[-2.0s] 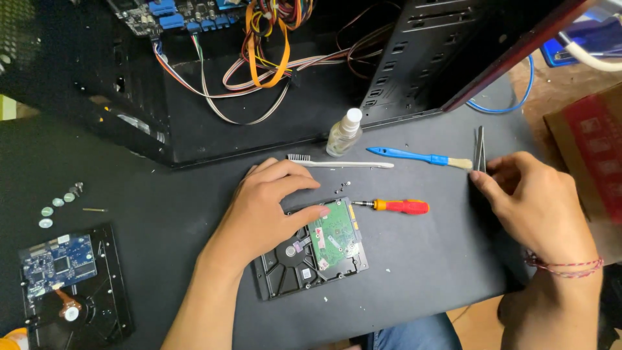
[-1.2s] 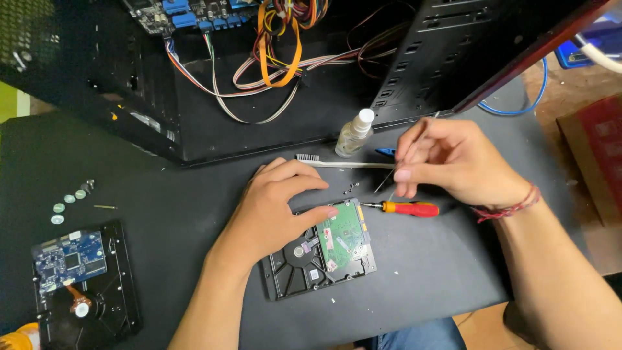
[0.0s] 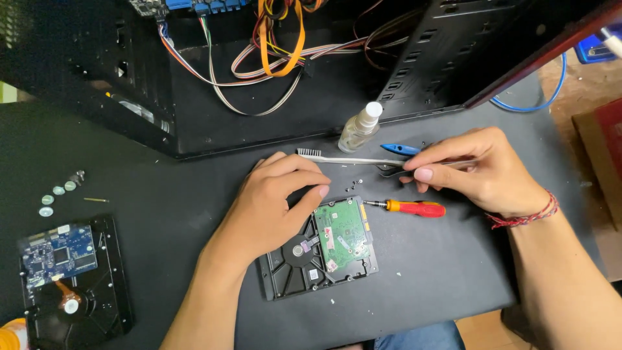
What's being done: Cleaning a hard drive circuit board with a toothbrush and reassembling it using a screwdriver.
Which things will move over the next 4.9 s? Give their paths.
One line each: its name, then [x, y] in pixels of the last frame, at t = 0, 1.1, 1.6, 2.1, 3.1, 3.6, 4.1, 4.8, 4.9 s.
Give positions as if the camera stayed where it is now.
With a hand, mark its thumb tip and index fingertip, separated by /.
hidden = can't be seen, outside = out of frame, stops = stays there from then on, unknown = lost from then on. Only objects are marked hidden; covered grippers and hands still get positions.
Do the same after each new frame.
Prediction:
metal curved tweezers: [428, 167] [393, 172] [390, 172] [388, 173] [386, 174] [384, 175] [384, 171] [379, 176] [379, 175]
right hand: [417, 175]/[407, 168] [390, 182]/[385, 169] [388, 179]/[385, 173] [386, 179]/[383, 173] [384, 179]/[382, 175] [379, 178]/[378, 177] [380, 176]/[378, 172] [374, 179]/[374, 177] [373, 178]/[374, 176]

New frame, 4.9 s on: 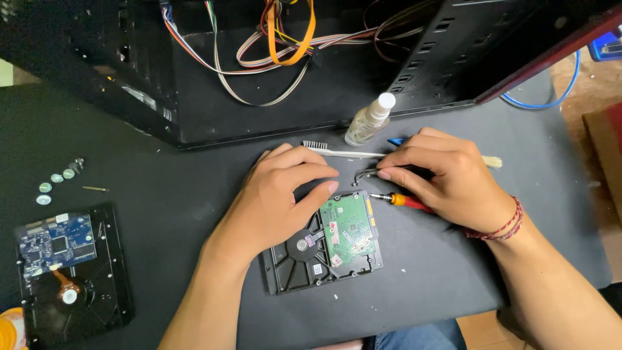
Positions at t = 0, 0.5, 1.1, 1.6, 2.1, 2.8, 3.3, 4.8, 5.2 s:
metal curved tweezers: [387, 170] [384, 171] [386, 167] [357, 196] [335, 196] [334, 195] [336, 193] [336, 192] [396, 162]
tiny silver screw: hidden hidden [359, 174] [335, 209] hidden hidden hidden hidden [317, 204]
left hand: [332, 184]/[338, 177] [331, 185]/[337, 179] [331, 186]/[337, 179] [311, 166]/[328, 161] [312, 168]/[325, 164] [316, 172]/[327, 168] [316, 169]/[327, 167] [316, 171]/[327, 168] [315, 177]/[326, 170]
right hand: [381, 172]/[381, 171] [380, 173]/[378, 171] [381, 170]/[382, 168] [363, 198]/[357, 196] [340, 199]/[339, 202] [342, 196]/[338, 200] [345, 195]/[341, 196] [342, 195]/[341, 198] [391, 165]/[389, 159]

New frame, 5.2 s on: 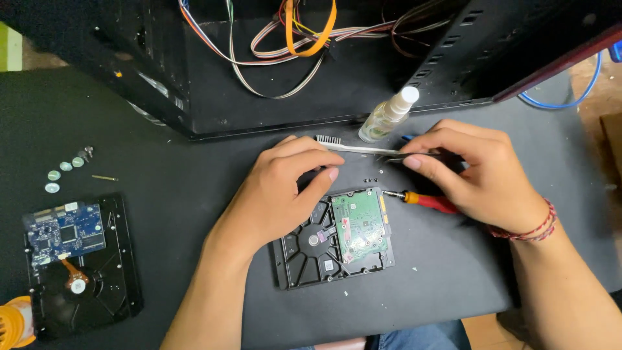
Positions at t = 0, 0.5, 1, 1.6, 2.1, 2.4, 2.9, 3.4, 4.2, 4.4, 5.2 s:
metal curved tweezers: [420, 157] [424, 157] [441, 157] stops
red and yellow screwdriver: [427, 201] [427, 201] [439, 193] [410, 164] [389, 185] [386, 187] [383, 190] [358, 187] [346, 184] [351, 183] [345, 191]
left hand: [331, 171]/[342, 164] [323, 198]/[321, 206] [339, 229]/[321, 206] [327, 196]/[323, 206] [325, 193]/[325, 206] [323, 193]/[324, 206] stops
right hand: [410, 160]/[407, 154] [425, 171]/[435, 163] [432, 198]/[432, 191] [399, 171]/[405, 159] [376, 190]/[390, 174] [372, 195]/[385, 179] [362, 200]/[377, 184] [346, 208]/[347, 190] [359, 185]/[347, 165] [348, 188]/[357, 163] [342, 193]/[346, 175]

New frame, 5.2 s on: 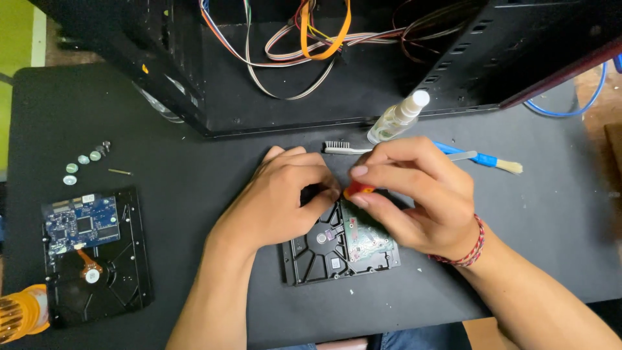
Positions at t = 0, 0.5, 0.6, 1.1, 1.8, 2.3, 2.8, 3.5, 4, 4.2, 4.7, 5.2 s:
red and yellow screwdriver: [359, 188] [365, 190] [368, 199] [355, 189] [356, 188] [357, 195] [358, 198] [357, 190] [357, 192] [358, 188] [420, 154] [395, 156]
right hand: [355, 190]/[360, 172] [357, 196]/[371, 175] [381, 206]/[357, 185] [361, 189]/[361, 180] [368, 192]/[355, 175] [354, 198]/[352, 181] [351, 208]/[352, 181] [374, 186]/[354, 166] [358, 194]/[355, 180] [359, 192]/[356, 174] [444, 172]/[459, 155] [412, 166]/[428, 161]

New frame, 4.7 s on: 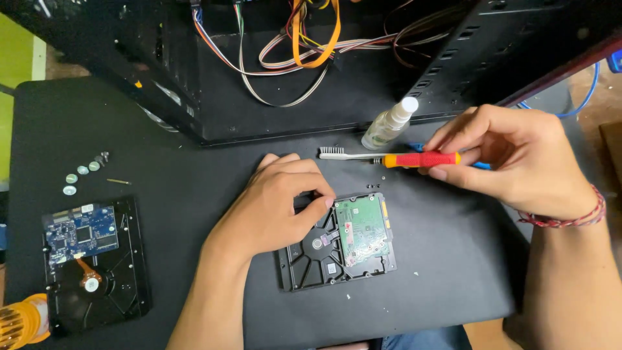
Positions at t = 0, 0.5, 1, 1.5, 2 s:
metal curved tweezers: hidden hidden hidden [433, 140] [447, 120]
red and yellow screwdriver: [412, 159] [387, 162] stops
right hand: [436, 177]/[449, 160] [405, 172]/[420, 167] [408, 171]/[415, 166] [433, 151]/[430, 144] [448, 135]/[450, 130]

